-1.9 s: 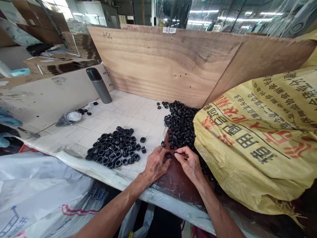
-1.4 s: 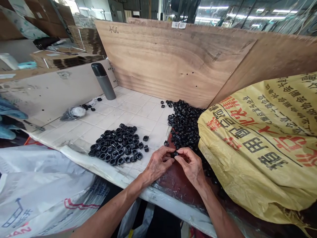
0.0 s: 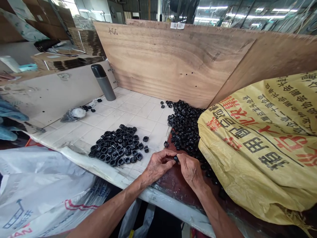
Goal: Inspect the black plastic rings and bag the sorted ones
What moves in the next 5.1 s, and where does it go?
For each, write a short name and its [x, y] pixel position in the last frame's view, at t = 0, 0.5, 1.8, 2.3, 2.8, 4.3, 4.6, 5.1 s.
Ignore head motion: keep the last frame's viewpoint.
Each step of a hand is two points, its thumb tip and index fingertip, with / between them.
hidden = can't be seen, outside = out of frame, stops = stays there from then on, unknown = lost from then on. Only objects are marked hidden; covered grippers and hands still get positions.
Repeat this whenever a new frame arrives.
black plastic ring: [176, 159] [174, 155] hidden [146, 155] stops
black plastic ring: [166, 144] [166, 144] [166, 144] [169, 157] [171, 156] [174, 157] [174, 156] [173, 154]
left hand: [176, 162]/[176, 156] [175, 159]/[175, 153] [160, 151]/[163, 149] [168, 160]/[172, 154] [171, 160]/[173, 154] [176, 161]/[176, 155] [176, 160]/[175, 154] [174, 158]/[173, 153]
right hand: [179, 155]/[178, 165] [180, 155]/[179, 166] [182, 155]/[180, 146] [179, 157]/[176, 155] [176, 158]/[172, 152] [177, 157]/[176, 155] [178, 156]/[179, 166] [177, 157]/[180, 166]

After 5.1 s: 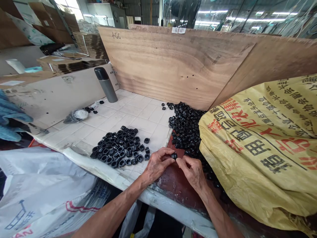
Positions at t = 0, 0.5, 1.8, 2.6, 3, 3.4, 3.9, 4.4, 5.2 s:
black plastic ring: [174, 156] [175, 157] [173, 159] [148, 166] [137, 169] [137, 169] hidden hidden hidden
heap of black plastic rings: [186, 128] [186, 128] [186, 128] [186, 128] [187, 135] [186, 134] [188, 131] [189, 135] [188, 142]
left hand: [175, 159]/[174, 155] [176, 161]/[174, 155] [174, 164]/[171, 157] [158, 160]/[162, 158] [179, 157]/[185, 144] [180, 158]/[188, 144] [182, 122]/[177, 114] [176, 131]/[178, 130] [175, 159]/[175, 155]
right hand: [178, 159]/[181, 167] [179, 157]/[179, 164] [176, 162]/[175, 161] [212, 197]/[230, 193] [193, 169]/[206, 161] [191, 165]/[201, 156] [178, 173]/[183, 158] [179, 172]/[179, 160] [191, 174]/[191, 167]

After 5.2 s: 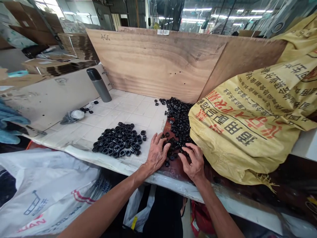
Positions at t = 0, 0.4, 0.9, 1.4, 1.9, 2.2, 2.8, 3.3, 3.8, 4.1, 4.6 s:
black plastic ring: hidden hidden [177, 154] [163, 155] [161, 155] [161, 155] [161, 155] [161, 155] [160, 155] [160, 154] [161, 157]
left hand: [168, 144]/[168, 141] [161, 162]/[166, 157] [162, 163]/[164, 164] [158, 160]/[158, 153] [159, 158]/[159, 153] [160, 158]/[161, 152] [160, 158]/[161, 153] [160, 158]/[160, 152] [159, 157]/[159, 152] [159, 157]/[160, 151] [158, 159]/[162, 154]
right hand: [181, 154]/[181, 148] [171, 163]/[168, 161] [178, 156]/[178, 152] [163, 157]/[163, 154] [163, 156]/[162, 152] [163, 156]/[162, 153] [164, 156]/[164, 159] [165, 156]/[163, 159] [163, 158]/[165, 163] [164, 156]/[164, 158] [162, 156]/[161, 156]

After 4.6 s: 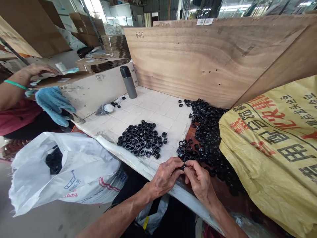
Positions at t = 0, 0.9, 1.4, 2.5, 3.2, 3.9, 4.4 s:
black plastic ring: [183, 167] [159, 157] stops
left hand: [181, 171]/[186, 166] [189, 161]/[191, 148] [189, 162]/[192, 155] [187, 164]/[191, 159] [187, 158]/[189, 151] [190, 160]/[189, 154] [191, 161]/[189, 155]
right hand: [185, 168]/[184, 167] [198, 164]/[194, 162] [216, 179]/[213, 174] [204, 168]/[203, 165] [192, 160]/[192, 157] stops

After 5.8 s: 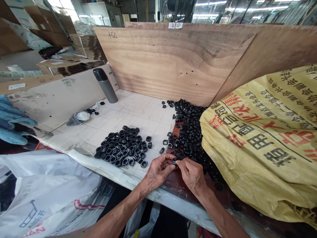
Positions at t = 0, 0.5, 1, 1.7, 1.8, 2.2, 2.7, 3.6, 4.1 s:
black plastic ring: hidden hidden hidden hidden hidden [202, 182] [203, 180] [176, 159] [172, 160]
left hand: [176, 165]/[176, 159] [173, 164]/[173, 157] [173, 165]/[174, 159] [162, 154]/[164, 154] [165, 154]/[167, 157] [166, 164]/[172, 160] [170, 165]/[168, 157] [166, 161]/[163, 159] [170, 165]/[171, 160]
right hand: [179, 162]/[177, 167] [176, 166]/[179, 172] [178, 163]/[176, 161] [188, 163]/[185, 159] [190, 163]/[186, 159] [200, 162]/[199, 162] [206, 183]/[199, 179] [177, 162]/[177, 158] [174, 162]/[174, 159]

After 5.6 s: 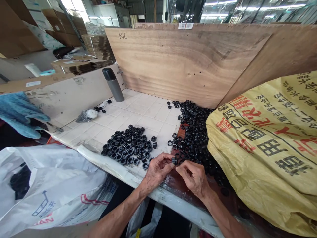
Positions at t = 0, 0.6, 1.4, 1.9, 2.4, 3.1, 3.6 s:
black plastic ring: hidden hidden hidden [197, 168] [189, 163] [181, 163] [181, 162]
left hand: [176, 165]/[175, 160] [175, 165]/[175, 160] [164, 168]/[170, 163] [184, 169]/[185, 167] [178, 172]/[182, 165] [180, 168]/[178, 161] [181, 168]/[180, 162]
right hand: [178, 167]/[181, 174] [179, 164]/[178, 164] [194, 154]/[195, 154] [199, 172]/[195, 169] [188, 165]/[189, 162] [185, 164]/[184, 161] [184, 164]/[181, 159]

